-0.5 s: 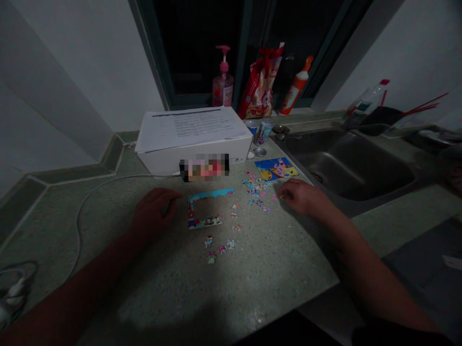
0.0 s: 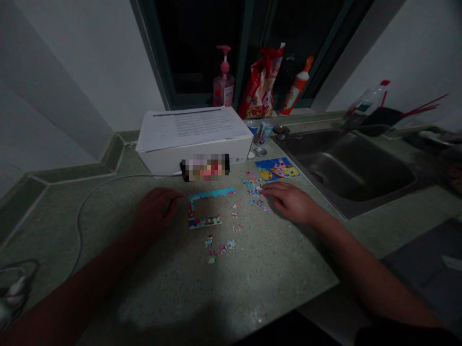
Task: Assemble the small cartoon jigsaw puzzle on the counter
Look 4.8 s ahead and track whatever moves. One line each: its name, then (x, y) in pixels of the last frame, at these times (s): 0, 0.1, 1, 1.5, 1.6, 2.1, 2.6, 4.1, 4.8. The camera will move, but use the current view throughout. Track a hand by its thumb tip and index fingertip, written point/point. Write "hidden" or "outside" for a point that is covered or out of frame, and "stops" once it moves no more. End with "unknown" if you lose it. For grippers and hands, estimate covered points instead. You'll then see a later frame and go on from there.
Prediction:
pink and purple puzzle piece: (263, 191) (265, 192) (276, 200) hidden hidden hidden hidden hidden hidden
right hand: (273, 200)/(257, 198) (275, 199)/(261, 199) (279, 197)/(271, 200) (266, 196)/(252, 188) (267, 197)/(253, 191) (277, 194)/(262, 181) (278, 193)/(263, 182) (274, 200)/(253, 187) (263, 197)/(247, 184)

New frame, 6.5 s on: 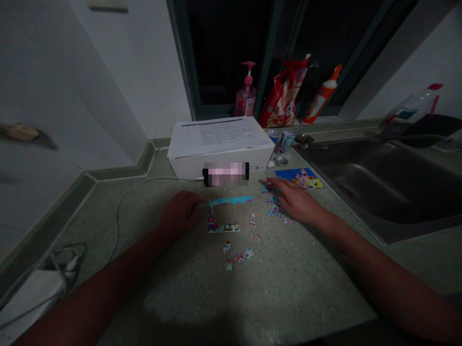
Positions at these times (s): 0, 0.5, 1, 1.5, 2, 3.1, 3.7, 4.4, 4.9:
left hand: (196, 204)/(203, 202) (196, 204)/(203, 203) (195, 205)/(203, 203) (195, 204)/(203, 203) (196, 204)/(203, 203) (195, 204)/(204, 204) (209, 217)/(212, 203) (212, 238)/(219, 204) (212, 235)/(219, 205)
right hand: (282, 196)/(263, 181) (286, 195)/(270, 178) (286, 193)/(272, 174) (286, 193)/(273, 174) (289, 190)/(276, 172) (278, 198)/(264, 188) (259, 201)/(252, 197) stops

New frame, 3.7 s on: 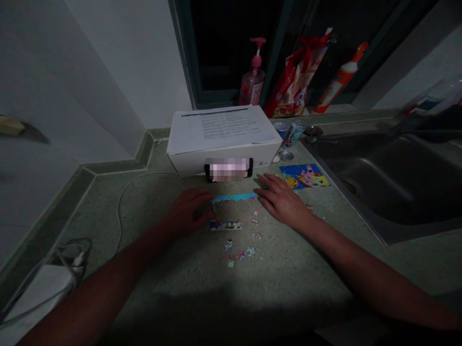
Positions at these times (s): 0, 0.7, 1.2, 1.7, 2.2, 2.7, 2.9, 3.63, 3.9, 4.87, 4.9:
pale multicolored puzzle piece: (255, 221) (255, 221) (255, 221) (255, 221) (255, 221) (255, 221) (255, 221) (266, 235) stops
left hand: (210, 213)/(214, 199) (213, 233)/(220, 201) (213, 230)/(220, 202) (213, 229)/(220, 203) (212, 222)/(217, 200) (212, 217)/(216, 200) stops
right hand: (261, 198)/(254, 193) (259, 199)/(252, 195) (259, 201)/(252, 195) (259, 201)/(252, 196) (260, 207)/(254, 205) (260, 216)/(255, 214) (260, 214)/(256, 214) (261, 225)/(261, 223) (257, 222)/(256, 221) (259, 216)/(256, 215) (259, 216)/(256, 215)

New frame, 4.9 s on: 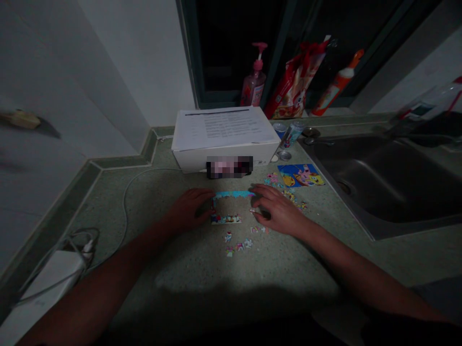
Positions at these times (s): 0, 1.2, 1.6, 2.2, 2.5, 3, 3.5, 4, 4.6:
pink and white edge puzzle piece: (255, 210) (254, 198) stops
right hand: (257, 212)/(254, 210) (258, 201)/(254, 199) (256, 201)/(254, 198) (256, 200)/(251, 199) (259, 198)/(252, 199) (263, 201)/(253, 201) (270, 197)/(262, 200) stops

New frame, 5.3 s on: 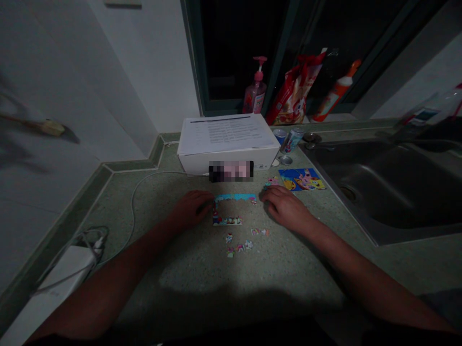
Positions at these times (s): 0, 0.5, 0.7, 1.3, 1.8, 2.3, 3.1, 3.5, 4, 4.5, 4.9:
white and dark patterned puzzle piece: (229, 237) (229, 237) (229, 237) (229, 237) (229, 237) (229, 237) (232, 239) (232, 239) (234, 240) (248, 220) (256, 209)
right hand: (269, 203)/(260, 204) (269, 204)/(260, 205) (269, 204)/(260, 205) (269, 204)/(260, 204) (265, 204)/(259, 204) (228, 247)/(229, 241) (235, 243)/(231, 241) (235, 244)/(231, 240) (235, 245)/(232, 241) (250, 224)/(247, 219) (259, 211)/(256, 207)

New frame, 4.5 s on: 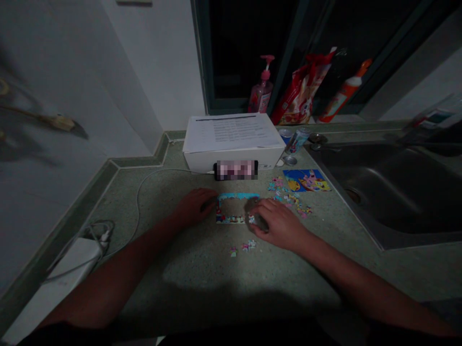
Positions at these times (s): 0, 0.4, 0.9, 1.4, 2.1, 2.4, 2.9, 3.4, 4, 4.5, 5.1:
white and dark patterned puzzle piece: (251, 219) (260, 208) stops
right hand: (254, 223)/(250, 218) (262, 211)/(259, 206) (261, 210)/(258, 205) (261, 211)/(258, 205) (261, 211)/(257, 205) (262, 209)/(258, 208) (263, 209)/(259, 209) (265, 206)/(261, 207) (265, 206)/(261, 209) (265, 207)/(261, 210) (271, 209)/(269, 214)

